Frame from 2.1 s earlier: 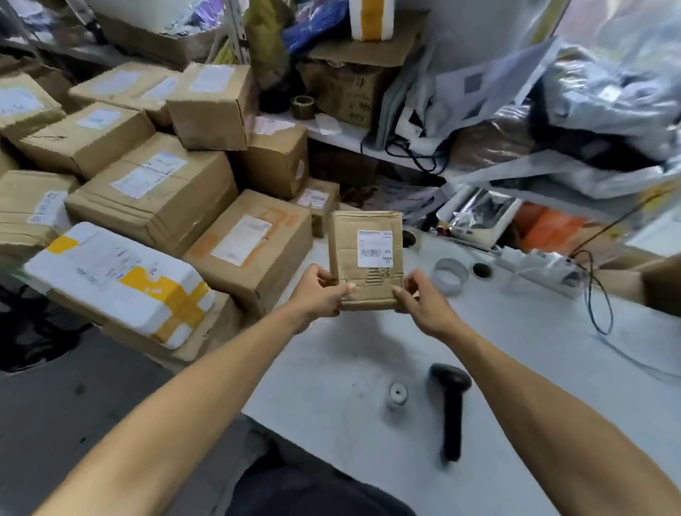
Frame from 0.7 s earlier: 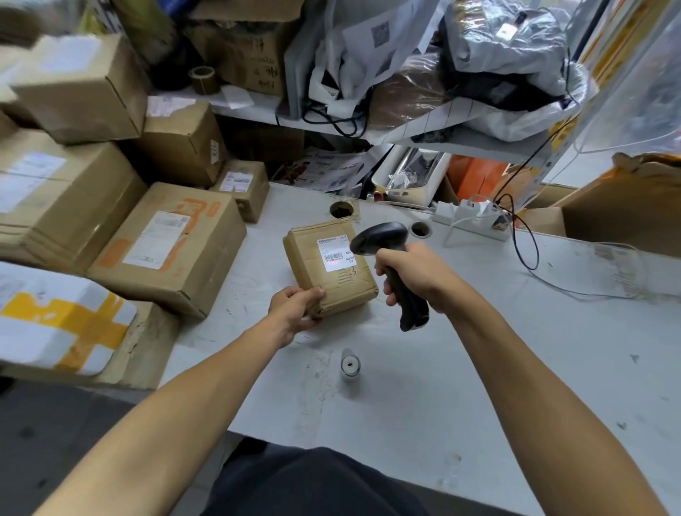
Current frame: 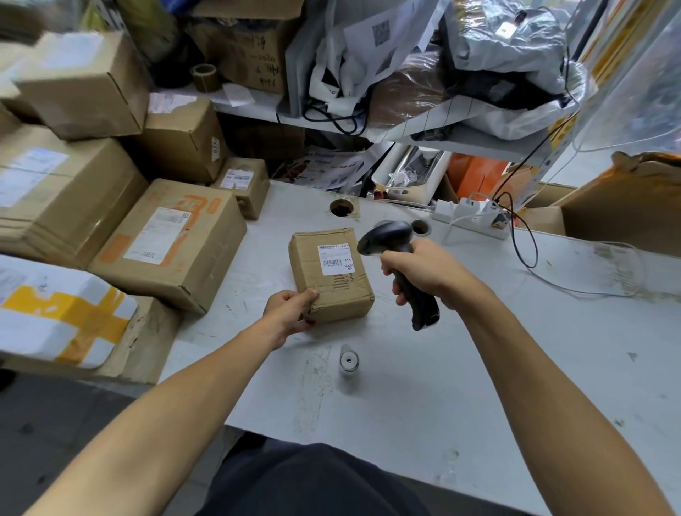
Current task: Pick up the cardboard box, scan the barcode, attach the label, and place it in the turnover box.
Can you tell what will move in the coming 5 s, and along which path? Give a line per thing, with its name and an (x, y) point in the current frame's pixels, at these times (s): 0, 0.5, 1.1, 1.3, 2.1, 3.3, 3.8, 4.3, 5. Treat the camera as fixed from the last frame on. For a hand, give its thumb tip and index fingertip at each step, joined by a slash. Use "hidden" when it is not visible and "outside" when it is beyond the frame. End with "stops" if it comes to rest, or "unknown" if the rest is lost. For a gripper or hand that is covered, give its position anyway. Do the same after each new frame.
small flat cardboard box: (331, 273) (330, 276) (330, 276) (330, 276) (330, 276) (330, 276) (326, 276) (344, 271) (671, 436)
black barcode scanner: (401, 266) (404, 352) (415, 356) stops
small roll of white labels: (349, 361) (349, 361) (337, 365) (333, 360) (347, 355) (350, 367) stops
white return label sticker: hidden hidden hidden (338, 358) (349, 353) (334, 326) (336, 292) (343, 293) (657, 456)
left hand: (315, 291)/(306, 300) (325, 368)/(325, 351) (332, 358)/(329, 348) (327, 354)/(325, 348) (354, 358)/(347, 345) (323, 331)/(311, 330) (316, 299)/(298, 287) (330, 293)/(310, 277) (628, 442)/(617, 409)
right hand: (387, 264)/(388, 273) (393, 355)/(417, 352) (339, 373)/(344, 357) (343, 362)/(342, 354) (353, 349)/(351, 344) (341, 320)/(339, 300) (333, 299)/(359, 271) (363, 292)/(382, 279) outside

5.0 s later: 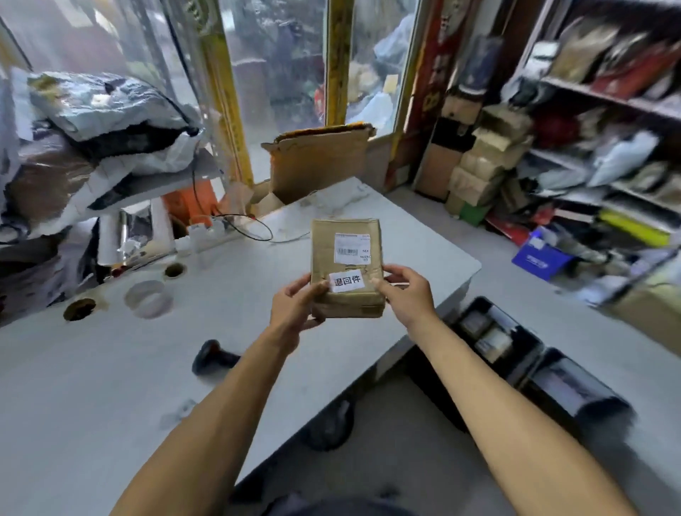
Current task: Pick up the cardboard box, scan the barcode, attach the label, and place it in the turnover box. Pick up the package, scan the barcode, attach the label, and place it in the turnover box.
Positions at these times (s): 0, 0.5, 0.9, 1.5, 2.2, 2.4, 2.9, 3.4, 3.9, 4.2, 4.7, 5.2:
small flat cardboard box: (347, 267) (507, 327) (528, 341) (522, 332) (461, 346) (457, 346) (461, 347) (461, 347) (461, 347) hidden hidden hidden
white return label sticker: (347, 281) (505, 338) (525, 347) (521, 338) (455, 350) (450, 351) (451, 353) (451, 353) (451, 353) hidden hidden hidden
left hand: (330, 286)/(323, 276) (489, 329)/(472, 317) (511, 337)/(496, 328) (508, 333)/(498, 330) (449, 353)/(445, 360) (446, 353)/(448, 357) (464, 351)/(461, 356) (552, 283)/(540, 285) (415, 284)/(400, 280) (290, 407)/(263, 405) outside outside
right hand: (374, 278)/(380, 269) (543, 355)/(534, 358) (563, 376)/(558, 380) (531, 348)/(534, 358) (459, 362)/(465, 364) (455, 365)/(460, 363) (479, 359)/(481, 361) (567, 307)/(563, 308) (457, 261)/(448, 247) (335, 334)/(322, 317) (122, 515)/(98, 488) outside

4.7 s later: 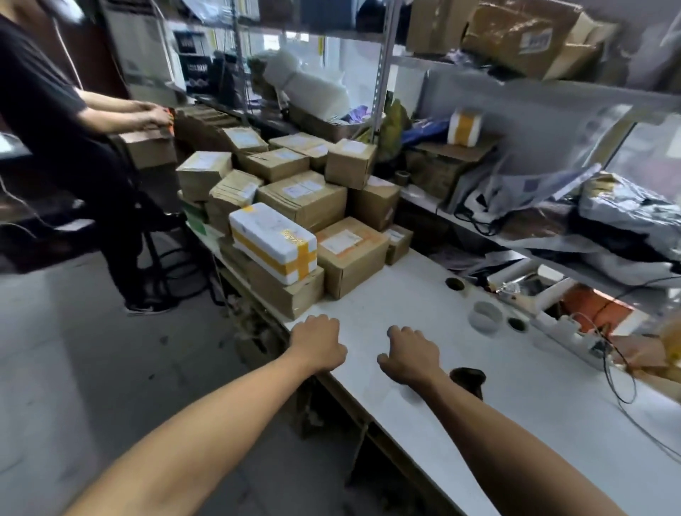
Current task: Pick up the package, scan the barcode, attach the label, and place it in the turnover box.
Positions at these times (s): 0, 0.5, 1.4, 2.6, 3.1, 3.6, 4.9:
black barcode scanner: (468, 383) (468, 383) (468, 383) (472, 353) (511, 267) (481, 361) (462, 352)
small roll of white labels: (420, 379) (420, 379) (420, 379) (420, 379) (420, 379) (420, 379) (432, 366)
white foam package with yellow tape: (272, 240) (274, 230) (333, 273) (432, 285) (423, 282) (417, 303) (418, 296)
left hand: (344, 341)/(334, 328) (280, 271)/(283, 283) (308, 239)/(318, 258) (414, 301)/(409, 303) (414, 296)/(400, 302) (402, 302)/(393, 318) (430, 369)/(435, 356)
right hand: (384, 351)/(391, 333) (286, 258)/(313, 223) (386, 300)/(376, 247) (462, 356)/(463, 364) (503, 280)/(499, 286) (473, 375)/(475, 382) (445, 350)/(436, 359)

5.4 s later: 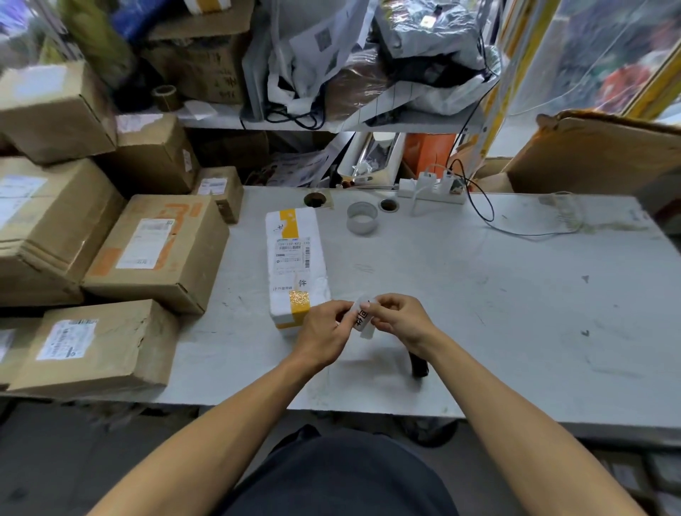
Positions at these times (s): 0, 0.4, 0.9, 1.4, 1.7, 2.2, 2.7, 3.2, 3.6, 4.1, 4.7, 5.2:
small roll of white labels: (364, 317) (363, 320) (367, 341) (367, 341) (367, 341) (367, 341) (367, 341) (367, 341) hidden hidden hidden hidden
white foam package with yellow tape: (297, 264) (297, 264) (297, 264) (297, 264) (291, 260) (296, 250) (436, 238) outside outside outside outside outside
white return label sticker: (362, 317) (335, 293) (344, 300) (302, 283) (294, 287) (300, 278) (424, 276) outside outside outside outside outside
left hand: (357, 304)/(363, 310) (321, 290)/(329, 301) (336, 292)/(312, 316) (271, 278)/(281, 284) (281, 284)/(257, 269) (294, 294)/(287, 266) (413, 296)/(407, 249) (650, 452)/(653, 399) outside outside outside outside/(636, 514)
right hand: (362, 305)/(367, 308) (365, 326)/(374, 317) (364, 287)/(350, 282) (313, 279)/(319, 259) (297, 288)/(301, 266) (326, 268)/(321, 270) (460, 289)/(463, 274) outside outside outside outside outside

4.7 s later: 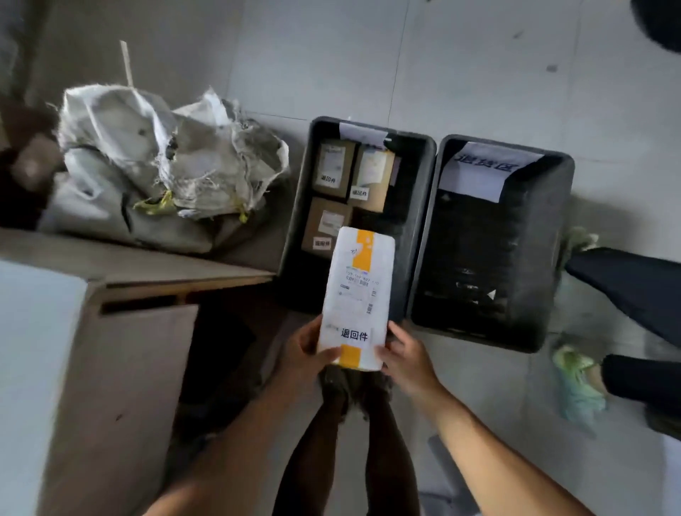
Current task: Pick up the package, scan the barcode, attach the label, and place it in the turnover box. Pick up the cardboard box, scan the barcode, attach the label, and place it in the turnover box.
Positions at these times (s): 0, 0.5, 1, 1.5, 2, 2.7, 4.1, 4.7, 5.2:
white foam package with yellow tape: (356, 298) (365, 270) (364, 254) (362, 260) (359, 250) (331, 283) (334, 297) (334, 297) hidden
white return label sticker: (351, 334) (360, 279) (359, 278) (354, 289) (371, 285) hidden hidden hidden hidden
left hand: (333, 360)/(330, 325) (351, 286)/(347, 272) (353, 288)/(341, 274) (351, 291)/(339, 274) (341, 281)/(347, 274) (308, 283)/(299, 281) (293, 294)/(291, 296) unknown
right hand: (373, 349)/(389, 324) (375, 291)/(386, 278) (378, 289)/(382, 272) (368, 296)/(380, 280) (346, 289)/(386, 263) (359, 314)/(354, 265) (510, 323)/(509, 294) unknown

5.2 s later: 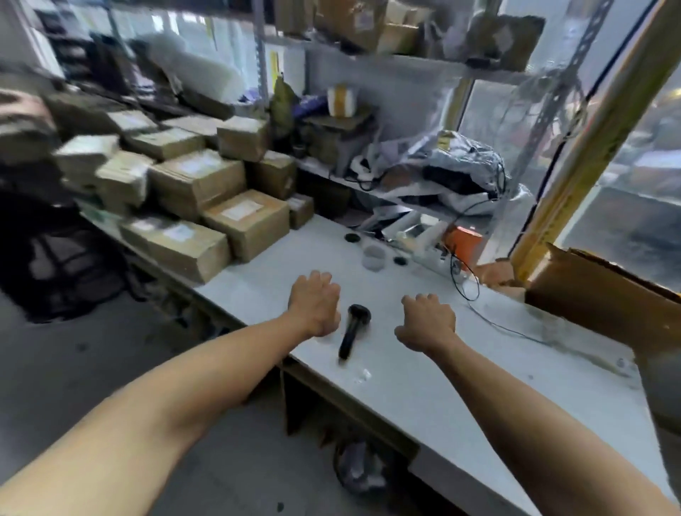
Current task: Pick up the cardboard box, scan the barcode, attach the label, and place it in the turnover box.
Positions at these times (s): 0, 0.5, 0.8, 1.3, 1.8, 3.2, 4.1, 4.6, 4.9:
black barcode scanner: (353, 328) (353, 328) hidden hidden hidden (352, 324) (316, 205) (316, 214) (349, 294)
cardboard box with torn surface: (189, 250) (189, 250) (189, 250) (187, 243) (191, 259) (305, 270) (305, 255) (305, 262) (300, 278)
left hand: (338, 306)/(332, 290) (213, 279)/(205, 270) (191, 270)/(186, 261) (181, 243)/(162, 250) (176, 236)/(157, 264) (278, 255)/(288, 236) (278, 240)/(277, 220) (278, 247)/(278, 225) (273, 256)/(285, 237)
right hand: (401, 325)/(406, 307) (263, 276)/(269, 257) (220, 264)/(228, 243) (185, 255)/(200, 221) (185, 266)/(208, 228) (342, 312)/(350, 328) (310, 207)/(309, 211) (310, 213)/(310, 221) (342, 291)/(346, 298)

